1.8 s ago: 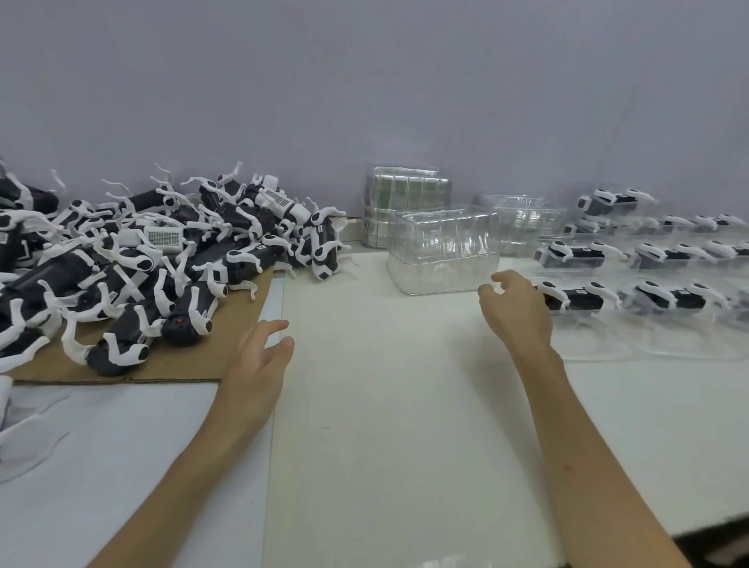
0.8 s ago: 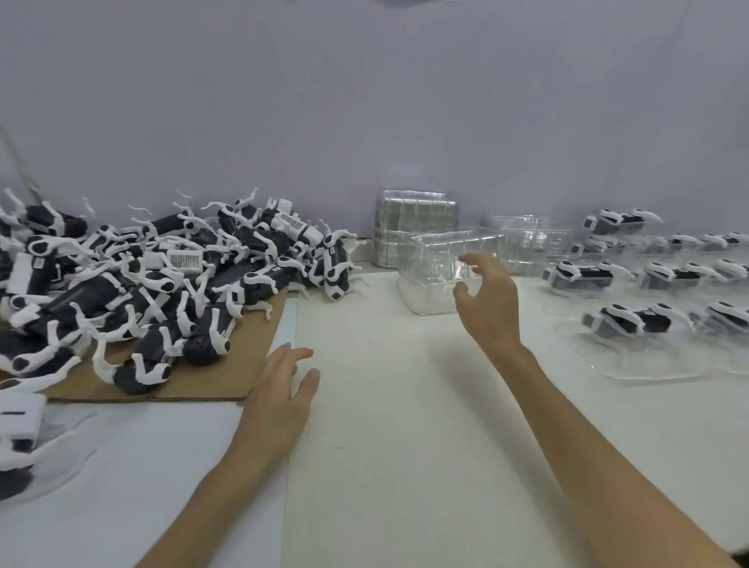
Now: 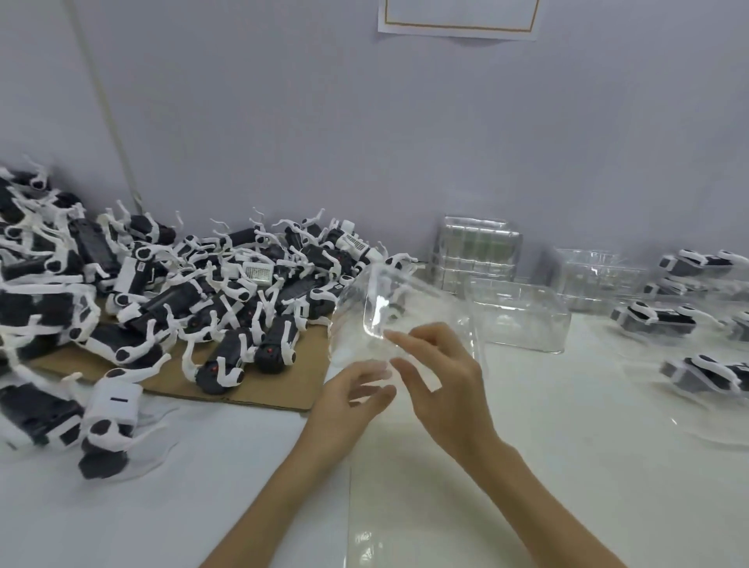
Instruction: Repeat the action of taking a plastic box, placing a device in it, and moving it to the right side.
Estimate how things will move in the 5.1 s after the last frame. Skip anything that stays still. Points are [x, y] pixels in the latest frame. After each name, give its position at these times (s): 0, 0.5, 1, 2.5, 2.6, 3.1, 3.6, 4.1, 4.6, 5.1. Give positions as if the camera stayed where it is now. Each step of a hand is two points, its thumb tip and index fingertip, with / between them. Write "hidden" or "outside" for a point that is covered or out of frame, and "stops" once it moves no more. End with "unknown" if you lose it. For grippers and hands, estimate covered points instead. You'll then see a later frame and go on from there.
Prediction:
clear plastic tray: [404, 322] [379, 342] [374, 338] [384, 351] [385, 351] [375, 347] [456, 379] [456, 438] stops
black and white robot dog: [279, 341] [279, 341] [279, 341] [279, 341] [279, 341] [279, 341] [281, 337] [312, 343] [395, 311] [494, 293]
clear plastic tray: hidden hidden hidden [532, 262] [525, 281] [517, 291] stops
left hand: [392, 383]/[389, 369] [384, 364]/[396, 359] [379, 369]/[390, 378] [324, 367]/[332, 360] [326, 366]/[336, 357] [325, 354]/[341, 351] [298, 347]/[273, 314] [304, 346]/[312, 341] [410, 364]/[405, 361] [385, 373]/[395, 358]
right hand: [401, 356]/[391, 329] [409, 364]/[410, 334] [392, 372]/[391, 359] [538, 281]/[542, 266] [535, 293]/[535, 275] [404, 356]/[407, 337] [476, 340]/[473, 336] [474, 336]/[457, 343] [436, 336]/[444, 321] [479, 312]/[487, 290]

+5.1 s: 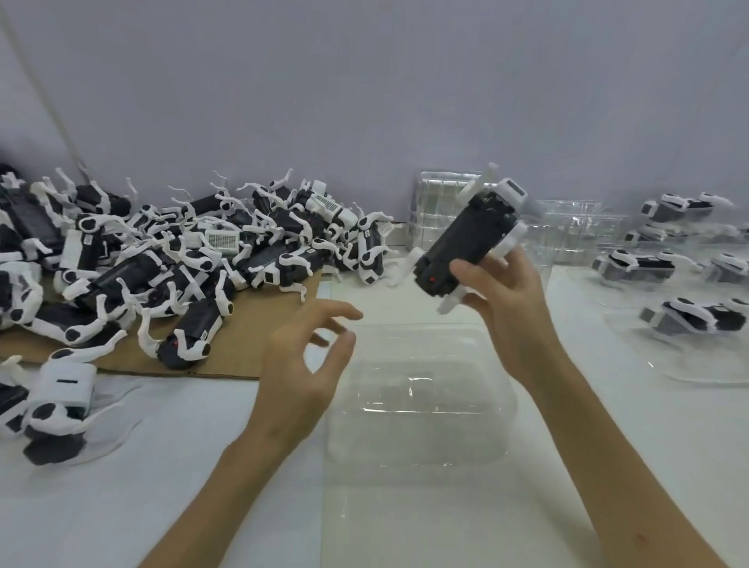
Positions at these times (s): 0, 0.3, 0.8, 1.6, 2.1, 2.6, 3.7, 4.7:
clear plastic tray: [421, 398] [421, 398] [421, 398] [421, 398] [352, 315] [344, 315] [314, 316] [344, 317]
black and white robot dog: [468, 242] [428, 277] [399, 337] [385, 337] [368, 304] [358, 306] [326, 301] [354, 306]
left hand: [353, 333]/[363, 317] [349, 351]/[361, 307] [334, 344]/[357, 310] [316, 328]/[332, 342] [357, 335]/[302, 269] [344, 339]/[296, 282] [316, 311]/[269, 300] [351, 323]/[264, 284]
right hand: [452, 263]/[461, 239] [433, 292]/[428, 253] [410, 346]/[396, 313] [446, 285]/[441, 296] [410, 311]/[426, 247] [400, 319]/[423, 248] [388, 325]/[401, 284] [366, 342]/[371, 322]

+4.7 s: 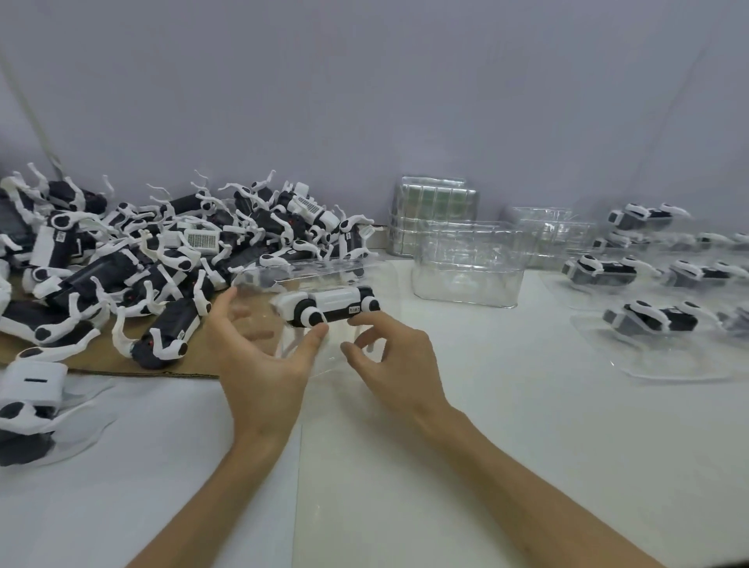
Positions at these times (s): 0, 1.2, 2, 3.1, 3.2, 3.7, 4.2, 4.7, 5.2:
clear plastic tray: [316, 314] [376, 347] [379, 315] [494, 262] [492, 261] [535, 267] [572, 270] hidden hidden
black and white robot dog: [330, 306] [377, 336] [379, 315] [495, 250] [498, 250] [537, 254] [577, 256] hidden hidden
clear plastic tray: [470, 245] [460, 251] [425, 160] [439, 161] [439, 161] [439, 161] [439, 161] [439, 161] [448, 122]
stack of clear plastic trays: [467, 276] [460, 277] [427, 186] [438, 185] stops
left hand: [328, 322]/[241, 284] [339, 340]/[323, 314] [350, 348]/[332, 316] [346, 343]/[355, 334] [346, 350]/[355, 339] [341, 362]/[351, 341] [348, 352]/[351, 338] [348, 368]/[353, 347] [349, 362]/[350, 342]
right hand: [342, 341]/[348, 322] [461, 280]/[457, 263] [439, 169]/[438, 134] [475, 276]/[474, 252] [450, 278]/[446, 249] [510, 285]/[509, 254] [537, 289]/[548, 256] [447, 192]/[461, 141] [455, 139]/[454, 135]

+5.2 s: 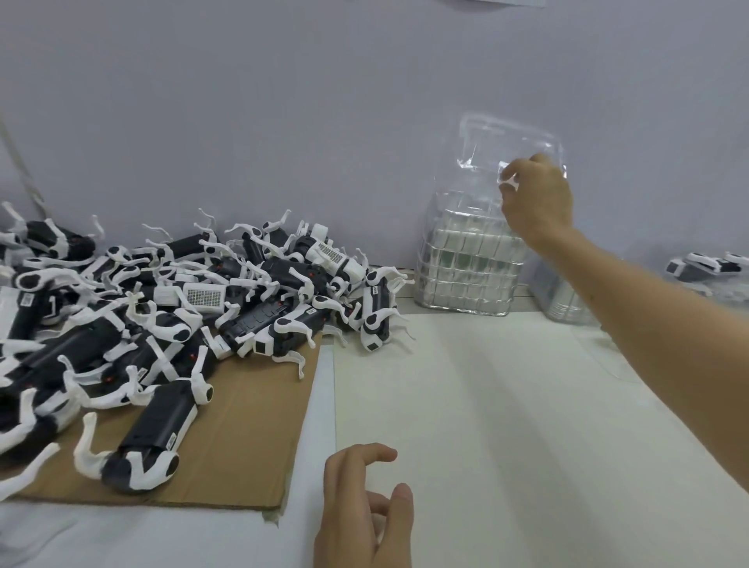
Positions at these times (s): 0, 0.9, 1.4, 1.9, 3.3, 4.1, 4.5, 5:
clear plastic tray: [501, 164] [389, 355] [435, 425] [408, 417] [417, 466] stops
black and white robot dog: [289, 329] [289, 329] [289, 329] [289, 329] [289, 327] [440, 409] [425, 398] [414, 418]
left hand: [399, 487]/[403, 462] [342, 443]/[269, 370] [459, 531]/[364, 397] [371, 455]/[317, 397] [293, 323]/[291, 310] [418, 408]/[423, 391] [398, 406]/[407, 388] [365, 426]/[391, 417]
right hand: [510, 183]/[506, 177] [439, 446]/[418, 429] [428, 438]/[445, 412] [417, 472]/[407, 409] [479, 423]/[469, 437] [559, 370]/[540, 382] [552, 372]/[534, 387] [490, 397]/[476, 382]

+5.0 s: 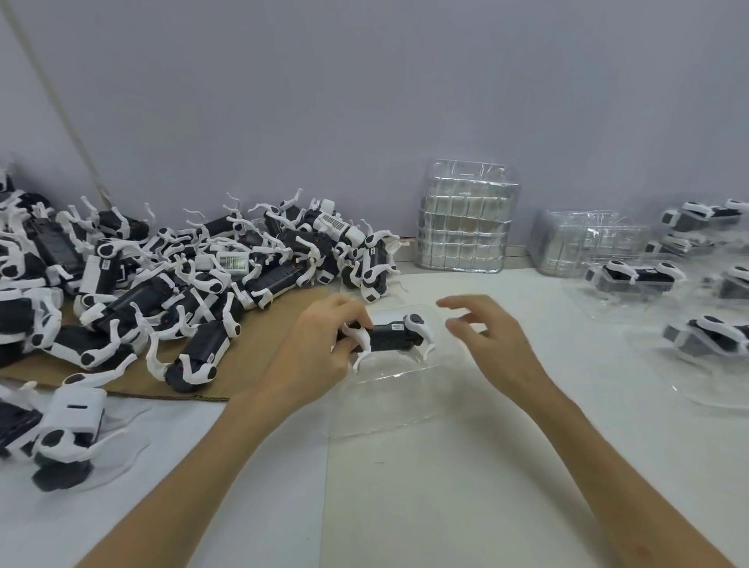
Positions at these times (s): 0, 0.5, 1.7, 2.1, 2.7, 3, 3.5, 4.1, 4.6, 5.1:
clear plastic tray: [396, 377] [396, 377] [379, 326] [364, 328] [368, 336] [378, 341] [430, 361] [532, 292] [539, 289] [517, 324]
black and white robot dog: [386, 336] [379, 344] [377, 327] [360, 327] [362, 328] [373, 341] [423, 343] [536, 274] [542, 270] [523, 306]
left hand: [347, 340]/[365, 332] [351, 338]/[362, 328] [376, 378]/[304, 296] [350, 375]/[297, 299] [356, 359]/[287, 305] [343, 342]/[313, 309] [353, 348]/[364, 326] [394, 438]/[397, 423] [394, 438]/[394, 436] [394, 434]/[390, 412]
right hand: [448, 320]/[435, 307] [438, 332]/[423, 314] [432, 315]/[437, 293] [418, 333]/[423, 299] [417, 336]/[430, 300] [423, 335]/[427, 328] [377, 390]/[372, 339] [500, 304]/[486, 283] [509, 305]/[498, 281] [496, 355]/[474, 333]

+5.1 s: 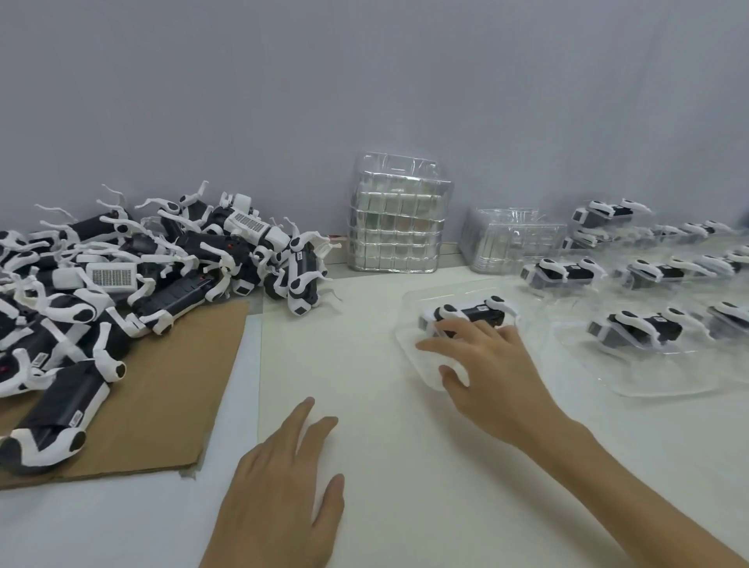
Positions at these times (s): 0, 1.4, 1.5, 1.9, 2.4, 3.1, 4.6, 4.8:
clear plastic tray: [462, 334] [458, 284] stops
black and white robot dog: [470, 316] [457, 266] [449, 266] stops
clear ribbed plastic lids: hidden hidden hidden [390, 182] [356, 141] [205, 346] [183, 361] [188, 360]
left hand: [337, 486]/[331, 452] [350, 483]/[346, 433] [353, 471]/[356, 450] [338, 485]/[335, 470] [363, 431]/[367, 409] [196, 359]/[208, 338] [194, 375]/[213, 351] [191, 380]/[202, 361]
right hand: [443, 369]/[419, 346] [423, 282]/[417, 257] [418, 242]/[419, 212] [408, 191]/[399, 175] [389, 152]/[383, 134] [226, 309]/[209, 289] [195, 371]/[188, 303] [181, 390]/[203, 322]

